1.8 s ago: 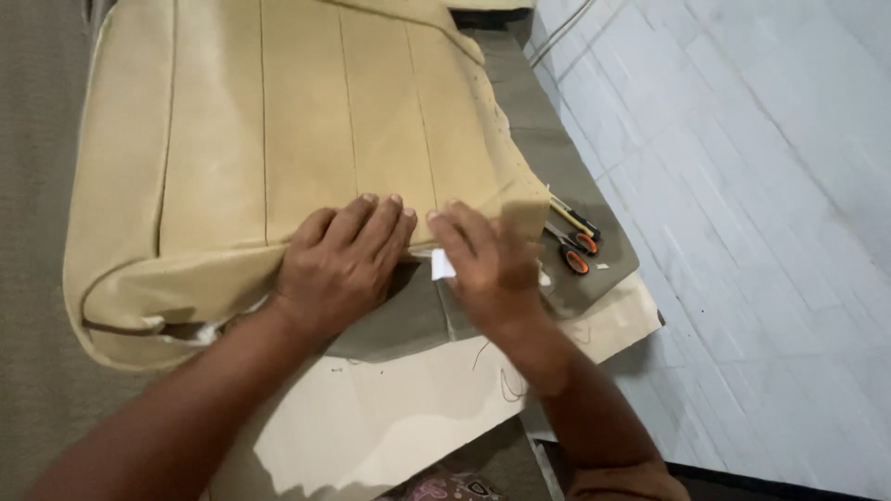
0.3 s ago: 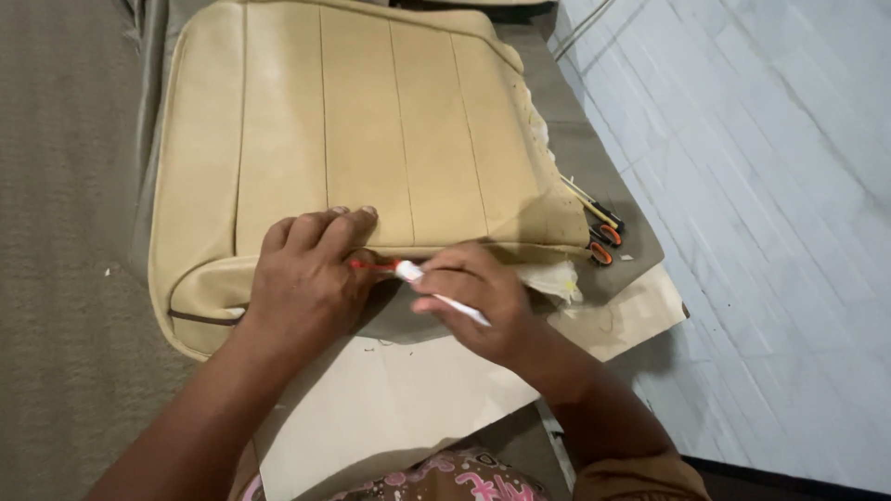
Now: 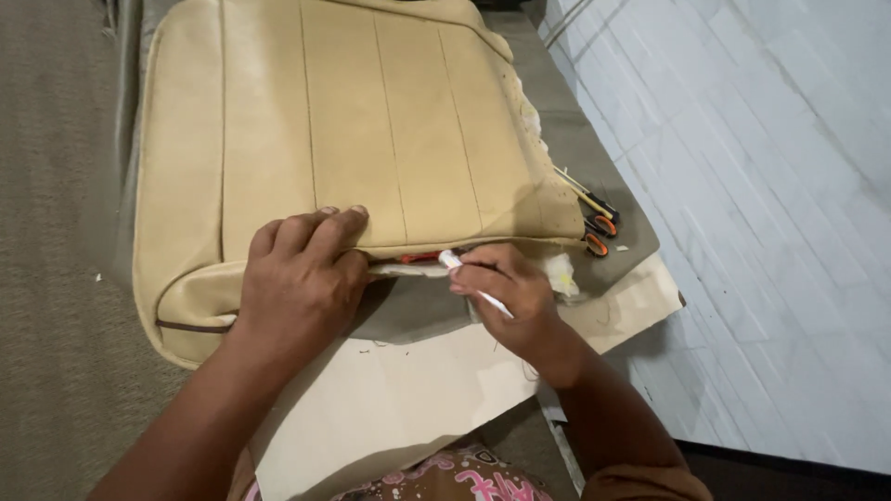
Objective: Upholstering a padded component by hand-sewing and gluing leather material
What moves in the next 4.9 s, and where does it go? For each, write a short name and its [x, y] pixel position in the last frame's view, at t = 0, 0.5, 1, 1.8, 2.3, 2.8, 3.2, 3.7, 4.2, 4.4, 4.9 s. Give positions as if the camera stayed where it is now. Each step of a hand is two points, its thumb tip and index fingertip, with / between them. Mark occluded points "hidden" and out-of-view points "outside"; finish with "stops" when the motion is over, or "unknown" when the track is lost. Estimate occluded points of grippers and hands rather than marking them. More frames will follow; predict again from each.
tan leather padded seat cover: [345, 156] [345, 153] [347, 157] [346, 162] [342, 160] [350, 166] [354, 170] [352, 172] [338, 178] [346, 176] [309, 186]
white glue tube with red nozzle: [468, 278] [525, 266] [543, 272] [454, 269] [492, 292] [518, 271] [654, 223] [584, 173] [576, 171] [572, 171] [563, 170]
left hand: [364, 257]/[349, 272] [367, 258]/[351, 268] [368, 257]/[350, 268] [396, 308]/[411, 278] [345, 287]/[320, 209] [310, 255]/[319, 208] [346, 274]/[330, 215] [406, 307]/[411, 260] [386, 375]/[403, 357] [363, 323]/[410, 341] [268, 306]/[314, 305]
right hand: [450, 288]/[445, 281] [507, 270]/[501, 266] [529, 263]/[524, 261] [454, 227]/[438, 227] [453, 277]/[442, 251] [490, 266]/[488, 252] [666, 195]/[646, 205] [581, 172]/[580, 156] [551, 147]/[540, 135] [540, 158]/[528, 144] [505, 270]/[519, 222]

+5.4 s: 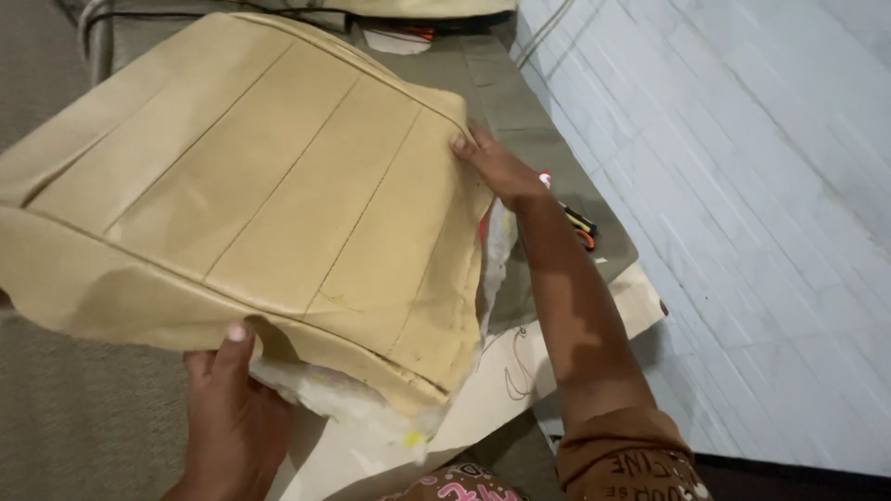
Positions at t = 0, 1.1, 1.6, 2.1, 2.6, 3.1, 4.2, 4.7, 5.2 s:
tan leather padded seat cover: [271, 209] [363, 169] [356, 175] [355, 176] [353, 171] [352, 167] [358, 159] stops
left hand: [232, 322]/[221, 315] [177, 165]/[142, 141] [373, 336]/[369, 320] [368, 328]/[367, 325] [370, 294]/[364, 285] [366, 266]/[355, 276] [384, 267]/[376, 273] [358, 293]/[350, 269] [307, 270]/[304, 268]
right hand: [470, 130]/[459, 115] [498, 247]/[540, 217] [384, 292]/[373, 293] [395, 283]/[384, 282] [408, 285]/[411, 281] [398, 267]/[408, 259] [419, 270]/[428, 271] [397, 258]/[391, 253] [397, 264]/[386, 269]

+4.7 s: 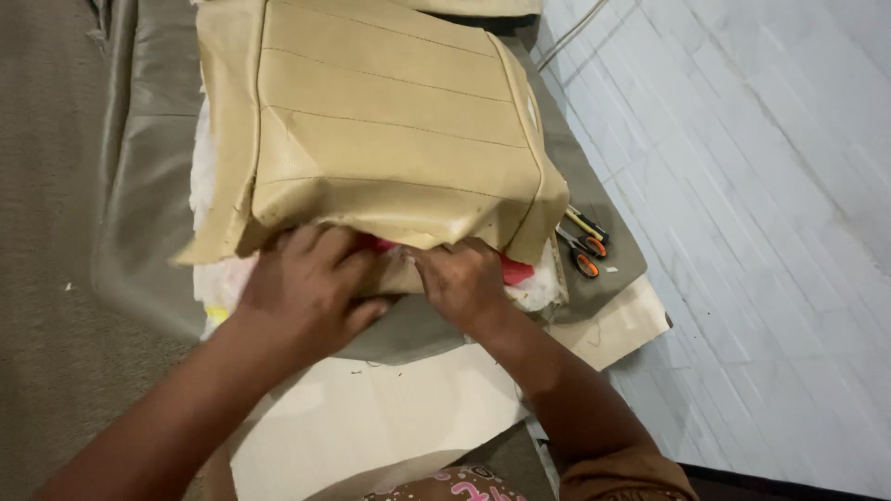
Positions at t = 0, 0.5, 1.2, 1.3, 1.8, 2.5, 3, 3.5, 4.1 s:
left hand: [376, 289]/[369, 264] [327, 263]/[324, 261] [312, 299]/[308, 276] [304, 303]/[299, 276] [313, 281]/[294, 281] [395, 262]/[392, 249] [376, 282]/[374, 285] [403, 287]/[381, 300] [409, 332]/[403, 331]
right hand: [414, 255]/[408, 250] [415, 262]/[402, 266] [403, 256]/[422, 267] [402, 254]/[417, 259] [396, 256]/[420, 263] [446, 327]/[453, 281] [476, 252]/[492, 234] [477, 286]/[493, 281] [443, 265]/[438, 262]

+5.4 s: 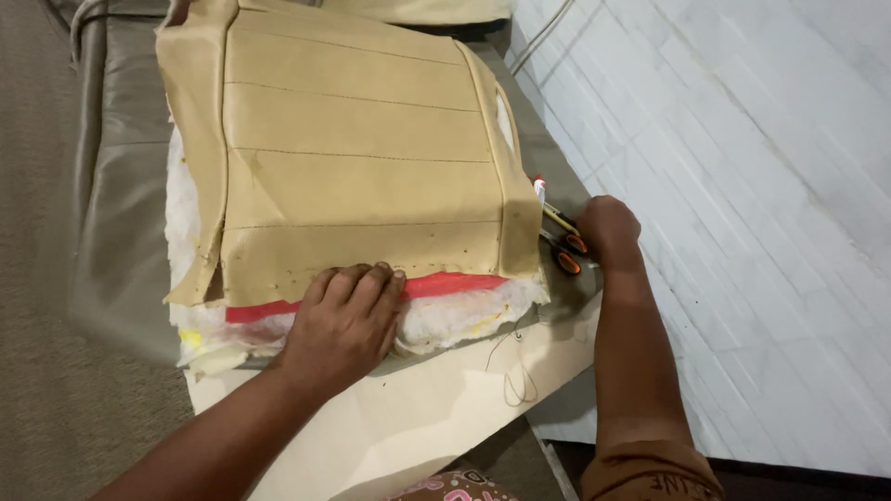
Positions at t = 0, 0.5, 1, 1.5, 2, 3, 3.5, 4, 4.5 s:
brown sewing thread: [518, 380] [518, 380] [518, 380] [518, 380] [518, 380] [518, 380] [518, 380] [492, 332] [465, 282]
left hand: [400, 307]/[397, 282] [452, 336]/[458, 300] [469, 272]/[476, 281] [468, 269]/[479, 288] [469, 271]/[479, 289] [461, 275]/[473, 297] [451, 283]/[460, 299] [429, 274]/[441, 284] [415, 268]/[440, 288]
right hand: [588, 213]/[593, 220] [499, 276]/[501, 263] [484, 271]/[483, 258] [540, 277]/[522, 275] [527, 271]/[513, 270] [494, 263]/[487, 261] [451, 274]/[451, 273] [452, 354]/[454, 361] [422, 325]/[390, 337]

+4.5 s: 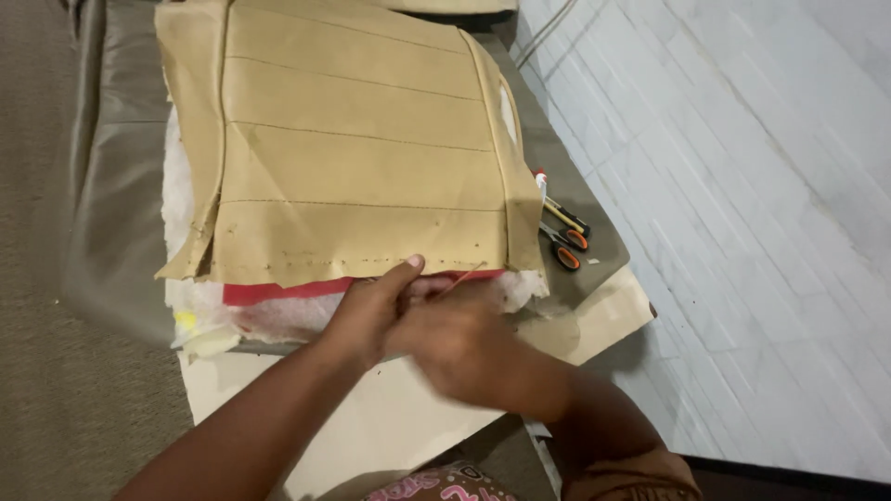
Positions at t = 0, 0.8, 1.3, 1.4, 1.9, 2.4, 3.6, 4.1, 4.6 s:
brown sewing thread: [466, 276] [447, 339] [445, 328] [446, 325] [446, 326] [445, 325] stops
left hand: [417, 260]/[441, 281] [431, 267]/[443, 277] [423, 253]/[435, 271] [421, 249]/[437, 264] [421, 251]/[436, 267] [441, 259]/[446, 267] [435, 254]/[436, 282] [427, 258]/[434, 283] [428, 258]/[439, 278]
right hand: [423, 317]/[390, 328] [466, 262]/[447, 256] [454, 252]/[448, 219] [462, 249]/[454, 218] [463, 265]/[461, 254] [496, 257]/[471, 245] [490, 258]/[488, 261] [499, 253]/[495, 258] [484, 253]/[481, 257]

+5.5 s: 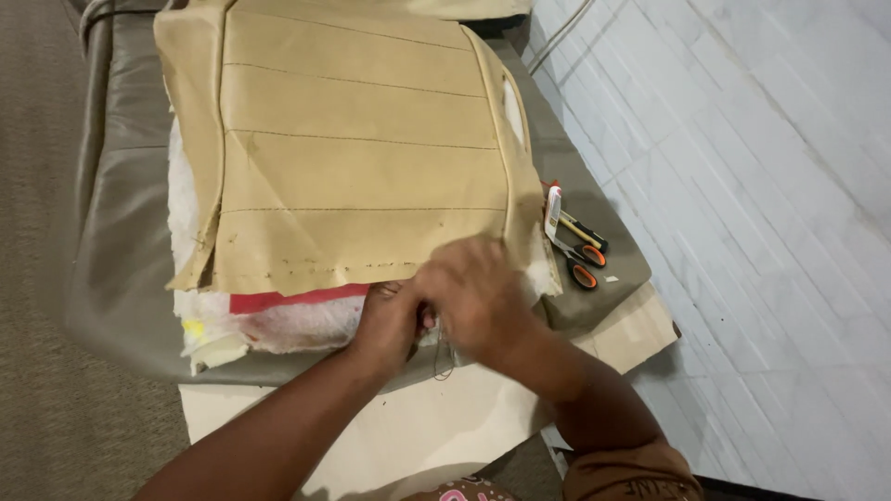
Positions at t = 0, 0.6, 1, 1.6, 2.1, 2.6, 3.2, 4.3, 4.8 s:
brown sewing thread: [444, 356] [451, 301] [449, 343] [453, 312] [454, 351] [397, 450] [423, 412] stops
right hand: [428, 282]/[426, 278] [438, 362]/[426, 370] [455, 276]/[451, 267] [440, 392]/[444, 394] [454, 283]/[455, 282] [467, 473]/[453, 473] [499, 267]/[485, 278] [472, 264]/[467, 269] [461, 267]/[465, 265]

